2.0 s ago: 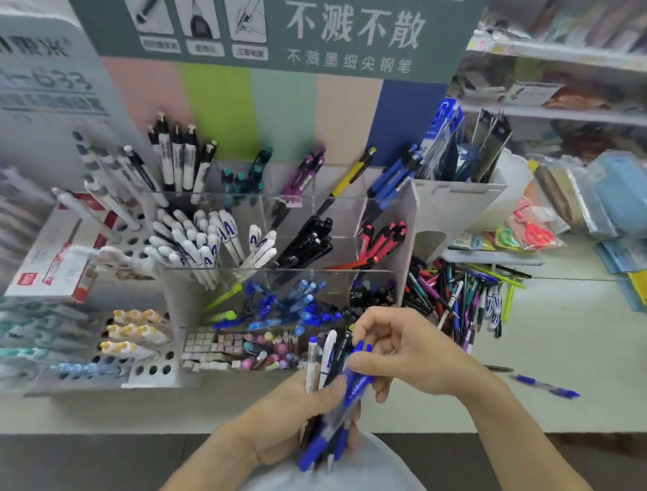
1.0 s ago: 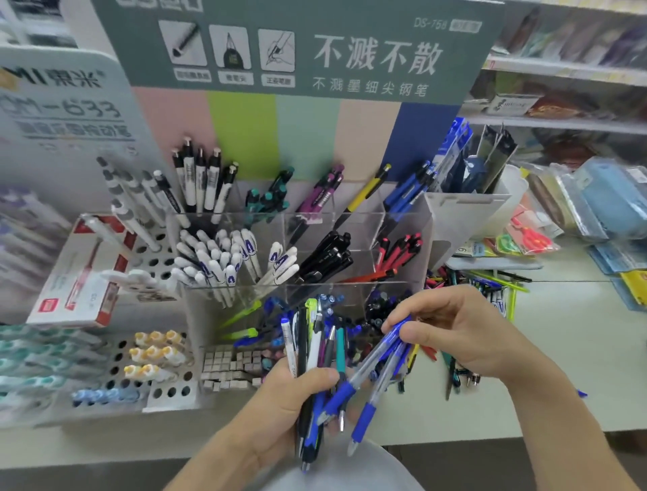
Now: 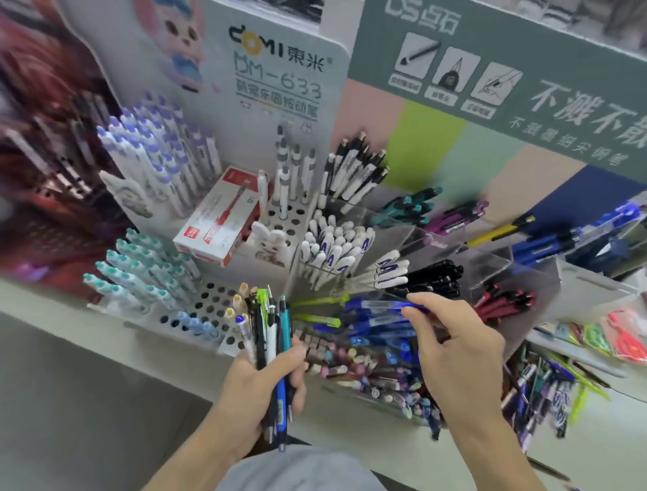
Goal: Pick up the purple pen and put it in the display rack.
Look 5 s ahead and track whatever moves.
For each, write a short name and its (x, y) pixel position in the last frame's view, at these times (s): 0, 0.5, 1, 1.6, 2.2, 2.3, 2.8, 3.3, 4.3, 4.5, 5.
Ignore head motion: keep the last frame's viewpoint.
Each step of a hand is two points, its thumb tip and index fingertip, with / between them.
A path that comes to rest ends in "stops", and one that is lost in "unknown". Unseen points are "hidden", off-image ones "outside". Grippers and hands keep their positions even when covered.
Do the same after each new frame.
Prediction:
bunch of translucent blue pens: (386, 312) (358, 324) (350, 321) (342, 321) (360, 314) stops
teal pen: (286, 344) (287, 345) (287, 339) (287, 340) (296, 332) (301, 334) (345, 375) (397, 406) (498, 211) (417, 204) (404, 203)
yellow-green pen: (265, 314) (268, 311) (270, 306) (271, 304) (281, 296) (287, 297) (322, 368) (351, 394) (363, 332) (352, 324) (357, 318)
bunch of black pens: (260, 349) (261, 346) (260, 342) (262, 339) (273, 333) (278, 332) (318, 366) (347, 390) (362, 364) (350, 353) (347, 340)
blue pen with black grip: (281, 395) (279, 393) (274, 391) (274, 387) (284, 379) (288, 380) (326, 407) (364, 440) (389, 403) (381, 395) (384, 381)
purple pen: hidden hidden hidden hidden hidden hidden hidden hidden (387, 337) (374, 330) (375, 318)
white pen with black grip: (272, 344) (272, 341) (271, 338) (272, 335) (283, 327) (288, 328) hidden hidden (367, 344) (354, 338) (356, 327)
white pen with blue end: (248, 344) (249, 341) (249, 334) (251, 331) (262, 323) (267, 322) (306, 347) (334, 369) (343, 332) (330, 325) (333, 313)
white pen with blue clip: hidden hidden hidden hidden hidden hidden (315, 344) (342, 367) hidden hidden hidden
left hand: (307, 348)/(298, 362) (304, 348)/(303, 352) (303, 346)/(303, 353) (304, 345)/(303, 351) (311, 338)/(311, 339) (315, 339)/(315, 342) (359, 390)/(360, 394) (387, 424)/(390, 401) (420, 362)/(414, 345) (400, 336)/(409, 338) (407, 339)/(406, 324)
right hand: (410, 310)/(411, 295) (362, 326)/(361, 317) (323, 348)/(350, 305) (305, 344)/(349, 305) (348, 326)/(371, 304) (347, 331)/(370, 308) (373, 349)/(380, 326) (415, 363)/(420, 352) (548, 206)/(560, 194) (448, 192)/(448, 183) (421, 184)/(428, 178)

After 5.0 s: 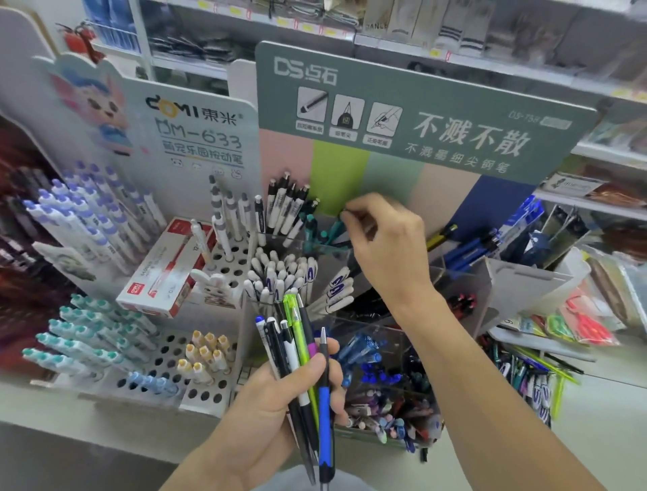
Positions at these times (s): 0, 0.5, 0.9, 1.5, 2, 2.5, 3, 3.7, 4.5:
yellow-green pen: (302, 349) (303, 345) (326, 404) (303, 406) (315, 353) (271, 347) (280, 342) stops
bunch of black pens: (285, 375) (281, 354) (300, 409) (277, 407) (250, 418) (218, 400) (271, 400) (313, 429) (332, 424)
blue pen with black grip: (325, 410) (306, 410) (284, 480) outside outside (221, 472) outside outside outside
purple pen: (311, 347) (314, 347) (324, 415) (290, 426) (262, 436) (235, 405) (283, 421) (329, 438) (341, 459)
white pen with black grip: (293, 359) (290, 356) (305, 414) (267, 431) (241, 435) (212, 418) (259, 427) (314, 440) (318, 451)
white pen with blue end: (269, 349) (266, 345) (284, 398) (245, 420) (219, 427) (186, 410) (237, 416) (295, 427) (296, 441)
white pen with blue clip: hidden (273, 340) (295, 392) (257, 413) (230, 420) hidden hidden (304, 422) (313, 427)
left hand: (338, 363)/(347, 347) (331, 365)/(343, 346) (331, 422)/(328, 422) (290, 441)/(289, 448) (262, 454)/(271, 442) (241, 425)/(265, 403) (294, 439)/(304, 434) (339, 456)/(335, 449) (350, 475)/(351, 462)
right hand: (345, 212)/(351, 205) (347, 229)/(357, 213) (319, 360)/(316, 351) (318, 340)/(311, 326) (344, 317)/(347, 298) (283, 339)/(288, 331) (289, 353)/(283, 334) (311, 380)/(314, 370) (338, 373)/(334, 363)

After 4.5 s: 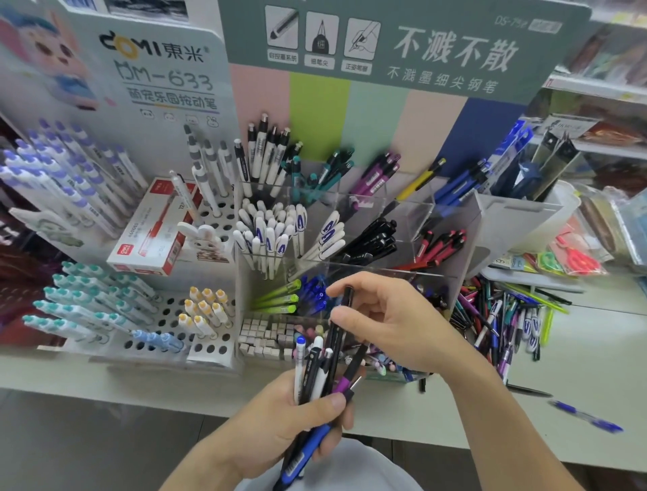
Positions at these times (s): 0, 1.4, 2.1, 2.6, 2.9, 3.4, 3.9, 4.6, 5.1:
bunch of black pens: (332, 354) (351, 348) (452, 237) (377, 233) (369, 237) (358, 236) (369, 234) stops
blue pen with black grip: (313, 441) (296, 449) (307, 404) (307, 387) (297, 389) (292, 380) (305, 372) (343, 354) (382, 303)
purple pen: (343, 385) (338, 389) (340, 344) (332, 332) (320, 333) (316, 325) (319, 317) (327, 306) (314, 323)
white pen with black grip: (320, 380) (323, 360) (320, 330) (311, 321) (300, 323) (298, 317) (299, 313) (313, 308) (290, 301)
white pen with blue end: (299, 373) (296, 378) (293, 349) (286, 340) (277, 343) (271, 333) (275, 327) (287, 321) (285, 339)
white pen with blue clip: (314, 359) (305, 374) (301, 348) (294, 338) (285, 341) (280, 331) (284, 326) (296, 320) (295, 337)
left hand: (351, 395)/(352, 388) (343, 397)/(355, 398) (342, 360)/(359, 348) (341, 345)/(352, 334) (327, 349)/(336, 342) (322, 346)/(334, 336) (333, 336)/(343, 325) (339, 321)/(349, 311) (311, 308)/(326, 301)
right hand: (334, 308)/(329, 300) (361, 301)/(360, 302) (508, 217)/(494, 229) (377, 208)/(384, 208) (357, 249)/(389, 213) (355, 232)/(364, 214) (366, 233)/(381, 213) (328, 374)/(340, 328) (428, 307)/(411, 301)

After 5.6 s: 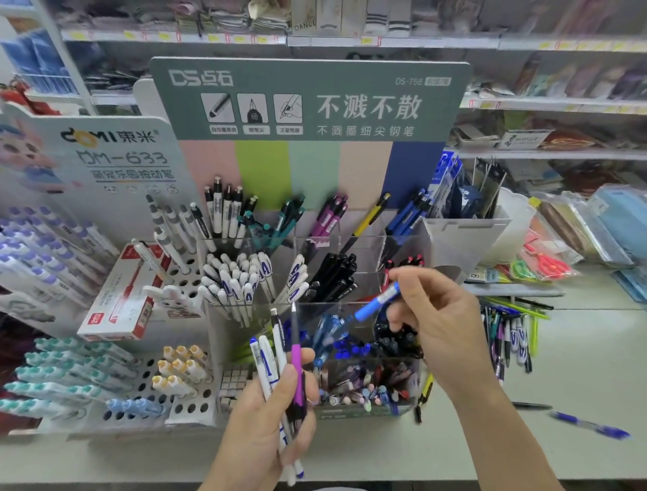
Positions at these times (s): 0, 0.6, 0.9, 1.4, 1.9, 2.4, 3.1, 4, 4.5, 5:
blue pen with black grip: (369, 309) (413, 217) stops
purple pen: (296, 364) (311, 348) (319, 340) (348, 301) (326, 214) stops
white pen with black grip: (280, 349) (288, 347) (289, 346) (275, 324) (274, 311) (289, 300) (289, 309) (238, 227) stops
white pen with blue end: (268, 395) (266, 393) (272, 384) (252, 366) (257, 354) (274, 341) (244, 342) (218, 320) (283, 334) (287, 334)
white pen with blue clip: (277, 393) (276, 387) (281, 381) (264, 363) (269, 352) (278, 329) (256, 330) (229, 305) (384, 283) (331, 318)
left hand: (293, 367)/(318, 358) (321, 397)/(329, 355) (325, 363)/(326, 357) (300, 338)/(313, 331) (286, 333)/(307, 317) (307, 320)/(325, 315) (283, 316)/(306, 330) (237, 289)/(273, 302) (299, 332)/(305, 313) (298, 338)/(293, 334)
right hand: (408, 275)/(389, 275) (428, 195)/(434, 190) (401, 258)/(402, 245) (339, 300)/(335, 292) (337, 199)/(337, 180) (336, 199)/(342, 191) (292, 264)/(288, 242) (242, 230)/(242, 226) (408, 250)/(393, 240) (325, 292)/(324, 283)

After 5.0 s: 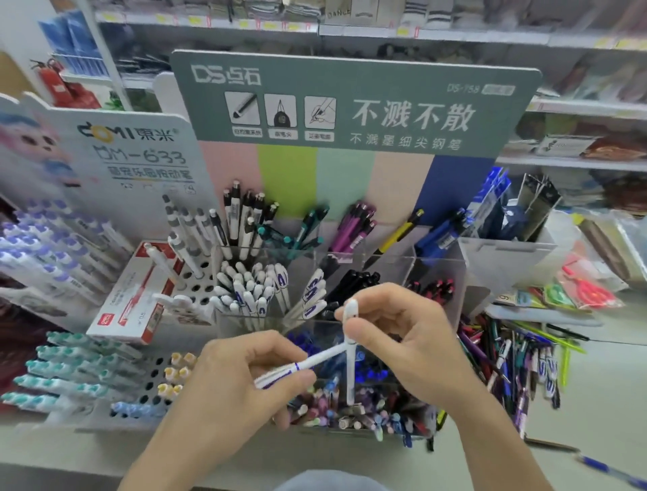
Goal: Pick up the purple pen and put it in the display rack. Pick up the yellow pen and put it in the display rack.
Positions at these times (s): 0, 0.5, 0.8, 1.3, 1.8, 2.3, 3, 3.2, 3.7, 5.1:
white pen with blue end: (301, 365) (291, 365) (303, 341) (323, 271) (299, 300) (322, 301) hidden hidden hidden hidden
white pen with blue clip: (351, 352) (314, 366) (320, 340) (335, 286) (297, 312) (323, 316) hidden hidden hidden hidden
clear pen with blue cap: (612, 471) (612, 471) (612, 471) (612, 471) (612, 471) (612, 471) outside outside outside outside
slim black pen: (551, 445) (551, 445) (551, 445) hidden hidden hidden (543, 429) (543, 416) hidden hidden
bunch of assorted pens: (521, 375) (521, 375) (521, 375) (521, 375) (521, 375) (521, 375) (521, 375) (521, 375) (516, 379) (519, 398)
left hand: (312, 371)/(307, 366) (301, 347)/(317, 350) (302, 344)/(326, 354) (271, 311)/(262, 274) (267, 299)/(261, 282) (458, 428)/(465, 440) (528, 410)/(504, 383) (536, 396)/(500, 364) (512, 381)/(498, 366) (524, 390)/(502, 391)
right hand: (346, 322)/(345, 313) (327, 334)/(332, 328) (313, 341)/(308, 318) (356, 269)/(354, 263) (313, 303)/(310, 293) (554, 412)/(558, 407) (565, 450)/(567, 414) (556, 437)/(576, 407) (561, 366)/(576, 367) (541, 410)/(541, 408)

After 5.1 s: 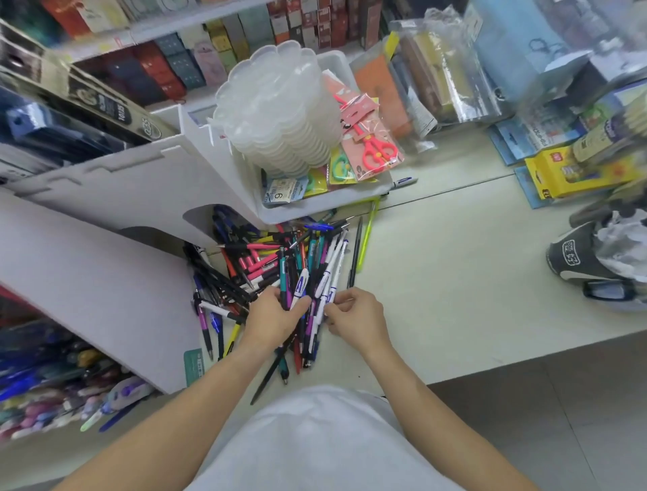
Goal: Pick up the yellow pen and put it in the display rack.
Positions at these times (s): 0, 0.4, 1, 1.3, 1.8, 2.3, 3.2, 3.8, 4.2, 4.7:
bunch of assorted pens: (303, 304) (305, 308) (310, 309) (302, 306) (300, 318) (290, 341) (269, 350) (258, 344) (262, 355) (276, 359)
left hand: (309, 293)/(292, 300) (317, 295)/(311, 302) (318, 323)/(309, 306) (317, 324)/(305, 301) (314, 307)/(321, 301) (313, 348)/(302, 340) (295, 345)/(291, 334) (290, 347)/(283, 339) (293, 369)/(287, 363) (306, 369)/(298, 359)
right hand: (326, 307)/(330, 304) (315, 309)/(322, 307) (315, 275)/(328, 305) (325, 277)/(334, 293) (304, 337)/(307, 334) (313, 315)/(323, 299) (250, 314)/(258, 263) (234, 328)/(247, 268) (253, 317)/(249, 290) (289, 322)/(284, 309)

